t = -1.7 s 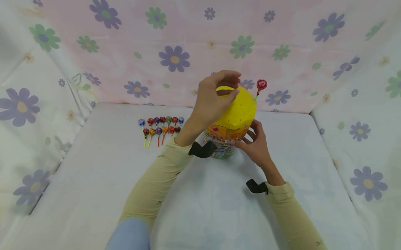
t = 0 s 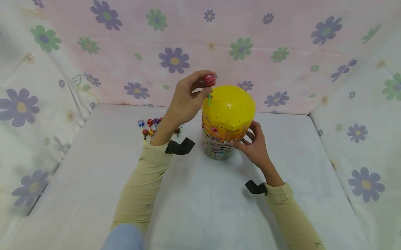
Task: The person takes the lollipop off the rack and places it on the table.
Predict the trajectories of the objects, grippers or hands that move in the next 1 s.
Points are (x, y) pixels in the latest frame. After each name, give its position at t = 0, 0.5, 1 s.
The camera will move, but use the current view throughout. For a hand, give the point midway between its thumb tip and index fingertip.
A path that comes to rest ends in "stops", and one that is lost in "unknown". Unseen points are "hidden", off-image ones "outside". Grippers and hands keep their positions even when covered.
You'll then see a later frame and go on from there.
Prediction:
red lollipop with green stick: (210, 81) (165, 113) (136, 129)
left hand: (209, 83) (164, 113) (133, 129)

